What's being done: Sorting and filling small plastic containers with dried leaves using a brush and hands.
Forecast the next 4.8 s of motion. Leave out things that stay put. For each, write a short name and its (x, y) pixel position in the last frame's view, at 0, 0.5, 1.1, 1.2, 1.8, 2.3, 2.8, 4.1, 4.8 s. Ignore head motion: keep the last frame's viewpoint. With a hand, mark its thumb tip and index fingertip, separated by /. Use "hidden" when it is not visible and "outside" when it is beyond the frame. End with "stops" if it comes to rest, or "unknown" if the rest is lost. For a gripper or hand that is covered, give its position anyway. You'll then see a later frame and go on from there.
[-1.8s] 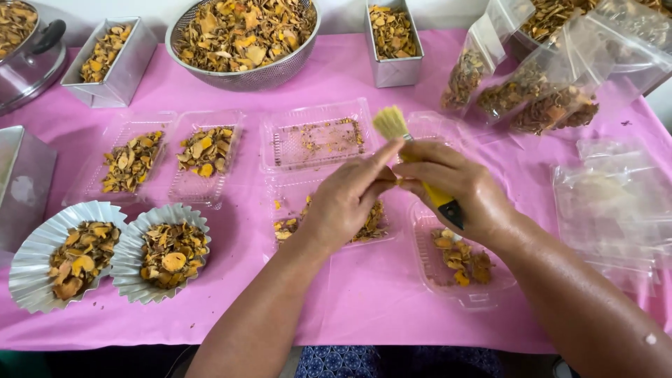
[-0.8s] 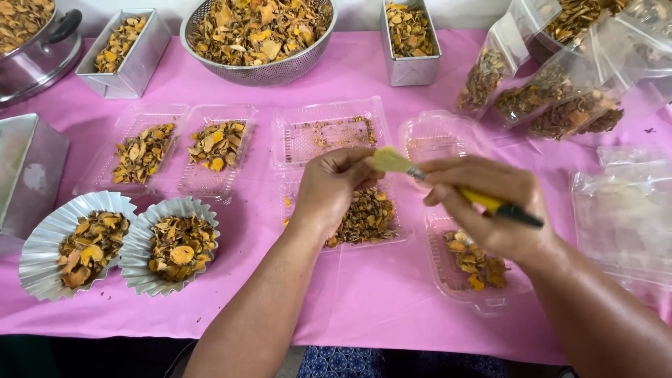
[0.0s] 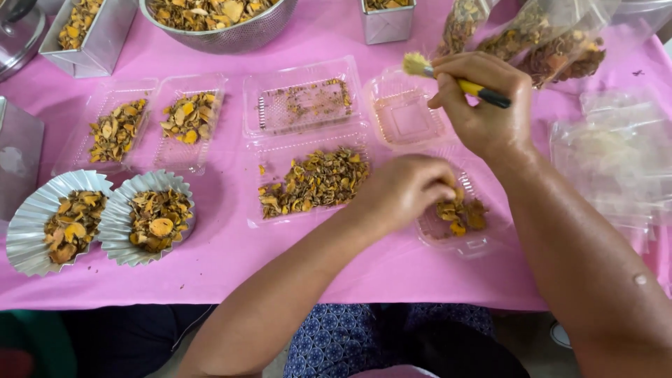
yellow-handled paintbrush: (458, 82) (474, 72) (468, 86) (467, 87) (431, 120) (400, 154) (443, 107) (484, 69) (476, 77)
dried yellow-brown slice: hidden hidden hidden hidden (340, 159) (333, 139) (339, 137) (407, 171) hidden
left hand: (457, 194)/(459, 193) (350, 162)/(371, 148) (333, 181)/(347, 190) (329, 180)/(337, 188) (342, 159)/(345, 154) (332, 145)/(337, 137) (337, 139)/(337, 127) (403, 177)/(407, 171) (358, 169)/(349, 170)
right hand: (444, 75)/(434, 84) (459, 65)/(447, 72) (452, 74)/(443, 76) (449, 76)/(438, 78) (409, 120)/(398, 116) (381, 161)/(371, 156) (435, 100)/(430, 98) (471, 51)/(472, 66) (462, 63)/(448, 69)

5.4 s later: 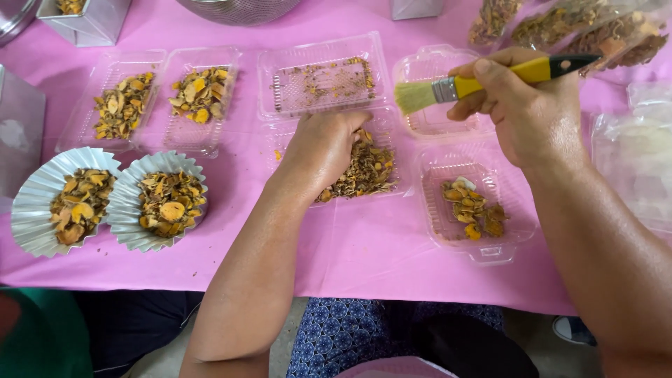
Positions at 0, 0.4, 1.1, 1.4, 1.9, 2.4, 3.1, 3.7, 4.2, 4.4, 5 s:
yellow-handled paintbrush: (491, 80) (481, 94) (459, 109) (477, 87) (491, 83) (514, 63) (511, 64) (509, 67) (499, 73) (491, 79) (455, 117)
dried yellow-brown slice: hidden (357, 131) (367, 118) (371, 107) (383, 107) hidden hidden hidden hidden hidden hidden
dried yellow-brown slice: hidden hidden hidden hidden hidden hidden hidden hidden hidden (357, 135) (354, 118)
left hand: (338, 139)/(359, 139) (354, 132)/(367, 129) (362, 120)/(360, 59) (364, 110)/(363, 38) (374, 113)/(381, 78) (416, 164)/(457, 150) (346, 178)/(358, 182) (350, 168)/(365, 173) (359, 152)/(379, 149) (353, 138)/(369, 116) (348, 130)/(345, 99)
right hand: (479, 64)/(477, 75) (468, 80)/(458, 87) (444, 97)/(436, 102) (473, 64)/(464, 69) (479, 63)/(474, 79) (505, 40)/(487, 53) (502, 44)/(483, 58) (499, 46)/(488, 64) (490, 51)/(477, 67) (478, 59)/(467, 73) (432, 119)/(421, 112)

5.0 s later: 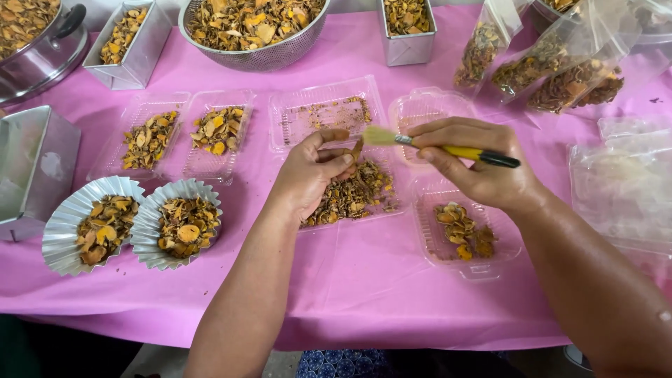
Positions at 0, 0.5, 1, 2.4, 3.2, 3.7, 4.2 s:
yellow-handled paintbrush: (441, 148) (456, 134) (465, 122) (486, 104) (469, 115) (467, 119) (446, 135)
dried yellow-brown slice: (356, 150) (351, 155) (373, 151) hidden hidden hidden hidden
dried yellow-brown slice: hidden hidden hidden hidden hidden (354, 185) (352, 159)
left hand: (351, 160)/(348, 134) (344, 156)/(335, 116) (338, 150)/(373, 125) (428, 215)/(478, 211) (345, 209)/(347, 211) (342, 179)/(361, 169) (347, 162)/(348, 133)
right hand: (422, 151)/(412, 145) (437, 128)/(429, 127) (458, 105)/(449, 116) (478, 86)/(475, 96) (456, 100)/(450, 112) (455, 104)/(446, 112) (433, 126)/(421, 124)

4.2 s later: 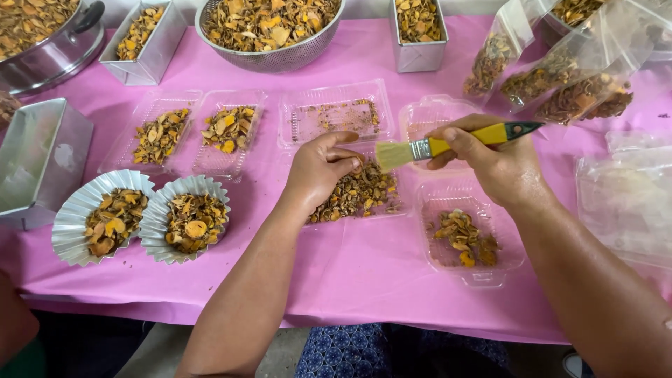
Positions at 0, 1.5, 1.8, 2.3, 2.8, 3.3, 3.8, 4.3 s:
yellow-handled paintbrush: (455, 142) (483, 121) (466, 142) (471, 137) (456, 142) (470, 133) (445, 159) (442, 160)
left hand: (355, 165)/(356, 136) (454, 248)/(476, 246) (467, 278)/(464, 283) (376, 184)/(401, 176) (340, 172)/(346, 163) (337, 167)/(351, 166) (354, 160)/(359, 154) (364, 160)/(367, 151)
right hand: (443, 133)/(430, 130) (465, 108)/(462, 116) (456, 145)/(458, 147) (466, 138)/(466, 140) (443, 139)/(442, 137) (451, 130)/(450, 129) (430, 161)/(423, 154) (429, 153)/(419, 156)

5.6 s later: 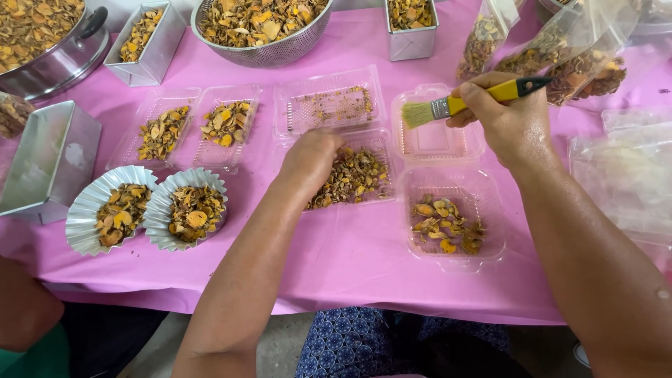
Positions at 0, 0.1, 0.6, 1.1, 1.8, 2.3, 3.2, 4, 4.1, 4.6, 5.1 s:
yellow-handled paintbrush: (475, 101) (472, 102) (462, 110) (437, 133) (448, 122) (490, 93) (476, 103) (426, 142) (418, 160) (476, 102) (470, 105)
dried yellow-brown slice: hidden hidden (341, 150) (354, 140) (361, 145) (446, 211) hidden hidden hidden hidden hidden
dried yellow-brown slice: hidden hidden hidden hidden hidden hidden hidden (351, 161) (352, 160) (375, 166) hidden
left hand: (331, 154)/(344, 158) (326, 164)/(336, 167) (336, 147)/(346, 147) (353, 139)/(352, 131) (357, 145)/(356, 141) (449, 205)/(451, 208) (358, 201)/(355, 197) (350, 160)/(355, 154) (350, 157)/(353, 154) (374, 166)/(375, 160) (431, 215)/(452, 205)
right hand: (463, 85)/(454, 94) (460, 87)/(453, 94) (448, 96)/(445, 103) (415, 126)/(408, 126) (426, 111)/(415, 112) (479, 78)/(480, 90) (463, 90)/(455, 99) (403, 141)/(395, 138) (401, 152)/(399, 160) (463, 87)/(459, 98) (458, 91)/(454, 98)

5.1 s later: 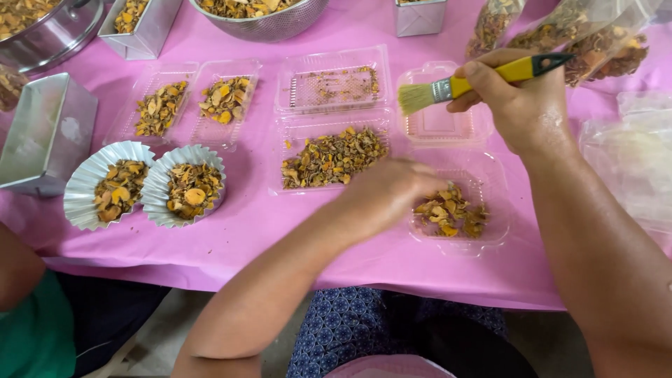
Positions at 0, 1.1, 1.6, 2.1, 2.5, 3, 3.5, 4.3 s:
yellow-handled paintbrush: (479, 81) (473, 87) (453, 101) (434, 110) (483, 80) (495, 73) (482, 80) (412, 139)
dried yellow-brown slice: hidden hidden (348, 140) (349, 131) (372, 134) hidden hidden hidden
left hand: (432, 197)/(454, 187) (342, 174)/(338, 175) (345, 141)/(352, 140) (347, 133)/(350, 128) (371, 138)/(373, 136) (423, 170)/(438, 166) (276, 174)/(296, 183) (343, 143)/(348, 119)
right hand: (467, 65)/(462, 74) (458, 72)/(454, 80) (437, 89)/(432, 92) (416, 103)/(408, 99) (467, 64)/(462, 74) (484, 54)/(475, 68) (470, 63)/(461, 71) (396, 138)/(390, 136)

